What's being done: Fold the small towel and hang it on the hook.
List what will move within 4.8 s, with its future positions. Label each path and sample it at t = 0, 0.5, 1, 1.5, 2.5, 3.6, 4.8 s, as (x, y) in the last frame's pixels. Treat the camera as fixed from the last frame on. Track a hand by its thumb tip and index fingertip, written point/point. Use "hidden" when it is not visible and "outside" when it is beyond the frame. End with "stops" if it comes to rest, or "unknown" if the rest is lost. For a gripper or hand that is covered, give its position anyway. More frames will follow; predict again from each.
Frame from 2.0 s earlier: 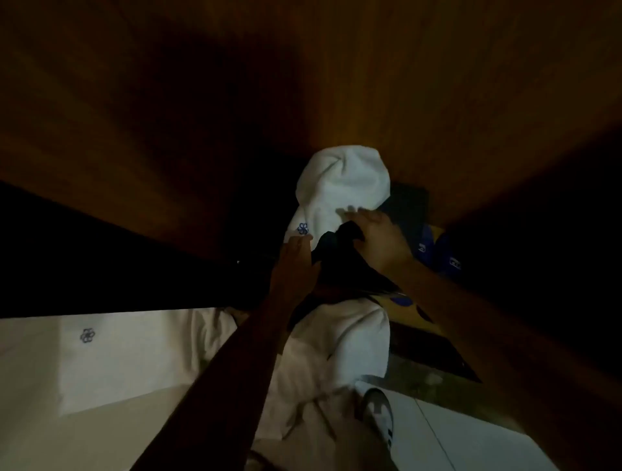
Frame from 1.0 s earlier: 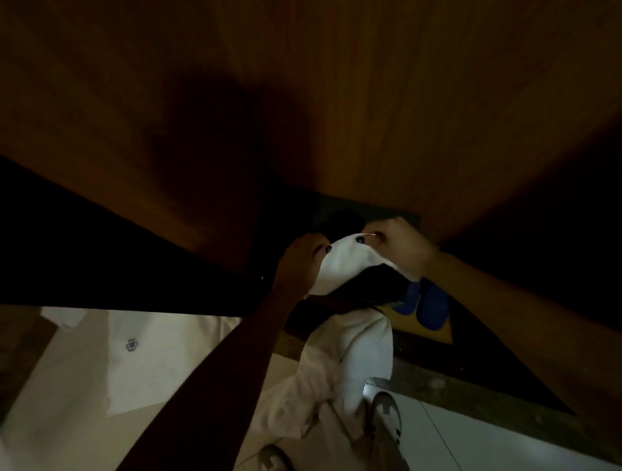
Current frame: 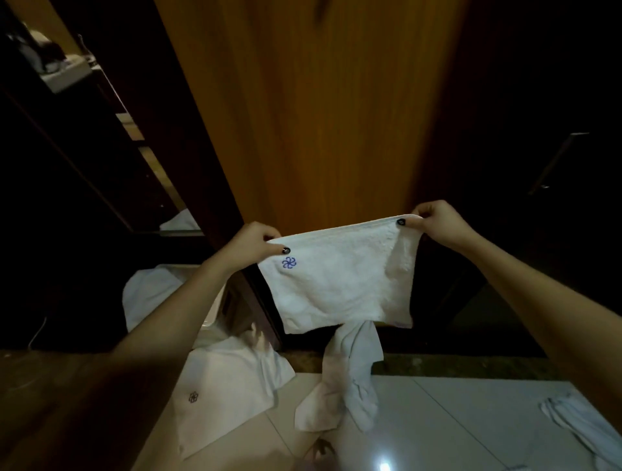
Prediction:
small white towel with blue flower logo: (345, 276) (404, 339) (436, 388) (425, 413) (455, 390) (474, 340) outside
left hand: (288, 251)/(282, 252) (331, 256)/(333, 253) (420, 245)/(417, 228) (419, 245)/(425, 232) (451, 254)/(462, 226) (370, 198)/(426, 198) (525, 170)/(570, 148)
right hand: (398, 219)/(408, 230) (492, 277)/(470, 263) (469, 288)/(477, 297) (438, 284)/(446, 294) (457, 240)/(458, 240) (561, 185)/outside unknown

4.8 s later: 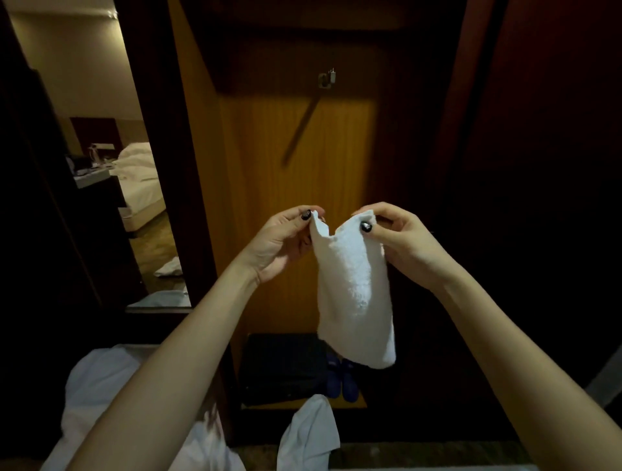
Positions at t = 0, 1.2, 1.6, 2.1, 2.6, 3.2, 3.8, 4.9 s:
small white towel with blue flower logo: (356, 289) (339, 292) (335, 305) (325, 302) (326, 291) (320, 278) (332, 234) (361, 234)
left hand: (313, 215)/(322, 211) (322, 209)/(328, 204) (299, 214)/(301, 212) (312, 214)/(316, 212) (309, 203)/(327, 202) (317, 213)/(316, 209) (301, 170)/(301, 169) (328, 172)/(327, 174)
right hand: (359, 227)/(354, 220) (342, 226)/(342, 222) (352, 230)/(358, 230) (324, 230)/(328, 228) (325, 229)/(330, 224) (350, 218)/(352, 216) (364, 251)/(363, 244) (384, 260)/(383, 278)

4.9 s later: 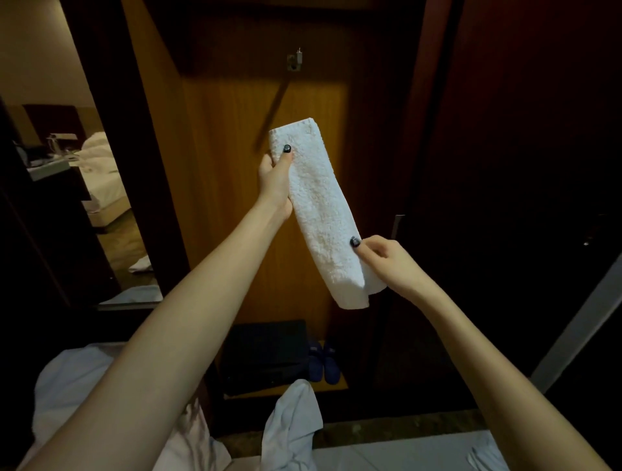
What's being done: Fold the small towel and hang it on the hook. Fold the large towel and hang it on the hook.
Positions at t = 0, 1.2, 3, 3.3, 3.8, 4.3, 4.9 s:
small white towel with blue flower logo: (323, 214) (355, 168) (294, 55) (293, 55) (302, 76) stops
left hand: (292, 153)/(292, 155) (283, 153)/(291, 144) (270, 82)/(272, 84) (274, 93)/(274, 98) (282, 127)/(276, 110) (283, 224)/(279, 208) (297, 355)/(294, 339)
right hand: (347, 240)/(348, 258) (411, 198)/(402, 191) (308, 95)/(306, 87) (311, 88)/(305, 93) (311, 134)/(314, 124) (312, 230)/(309, 211) (327, 362)/(325, 355)

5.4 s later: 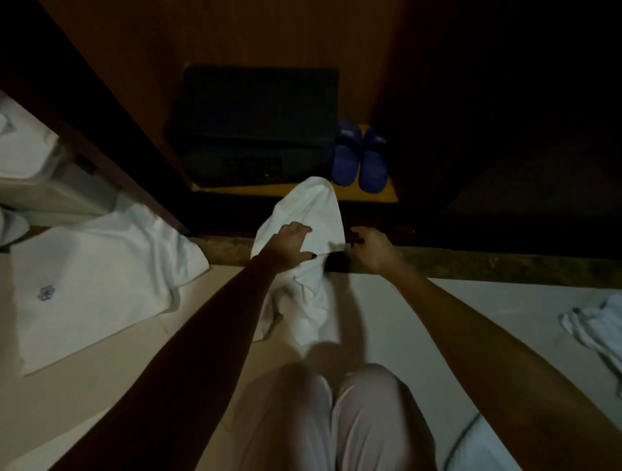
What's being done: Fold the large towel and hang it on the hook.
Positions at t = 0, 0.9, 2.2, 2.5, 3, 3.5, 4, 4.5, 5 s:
left hand: (313, 255)/(308, 226) (287, 243)/(280, 245) unknown
right hand: (354, 245)/(353, 230) (326, 231)/(326, 222) unknown

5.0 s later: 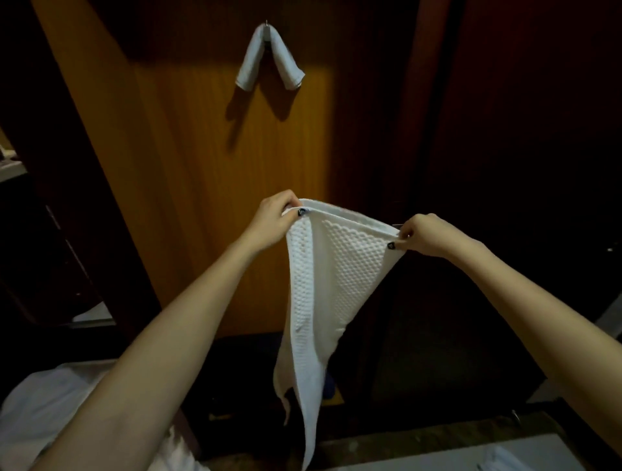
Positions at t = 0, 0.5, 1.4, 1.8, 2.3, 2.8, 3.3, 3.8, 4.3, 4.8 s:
large white textured towel: (321, 306) (311, 323) (328, 327) (317, 332) (323, 350) (330, 338) (322, 307) (335, 303) (334, 281) (311, 269)
left hand: (299, 210)/(298, 212) (257, 204)/(256, 205) (275, 220)/(275, 225) (298, 230)/(299, 238) (319, 223)/(324, 217) (326, 205)/(328, 201) (308, 195)/(310, 187) (311, 207)/(305, 205) (308, 150)/(312, 155) (282, 163)/(273, 148)
right hand: (389, 244)/(403, 249) (364, 208)/(382, 217) (387, 217)/(396, 210) (354, 260)/(351, 254) (330, 226)/(337, 225) (327, 213)/(338, 210) (355, 223)/(358, 216) (344, 161)/(354, 149) (356, 205)/(386, 140) (330, 193)/(326, 163)

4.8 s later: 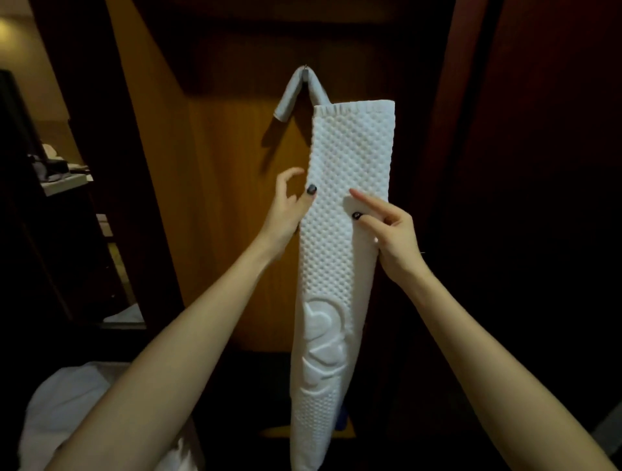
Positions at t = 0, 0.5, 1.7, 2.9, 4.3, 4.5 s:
large white textured towel: (332, 286) (351, 290) (344, 276) (293, 169) (298, 77) (302, 76)
left hand: (312, 187)/(305, 174) (318, 265)/(314, 251) (324, 295)/(309, 305) (269, 157)/(272, 169) (289, 63)/(293, 71) (289, 71)/(295, 80)
right hand: (355, 216)/(352, 190) (370, 188)/(368, 160) (365, 183)/(368, 155) (389, 117)/(419, 84) (361, 119)/(381, 121) (354, 125)/(361, 125)

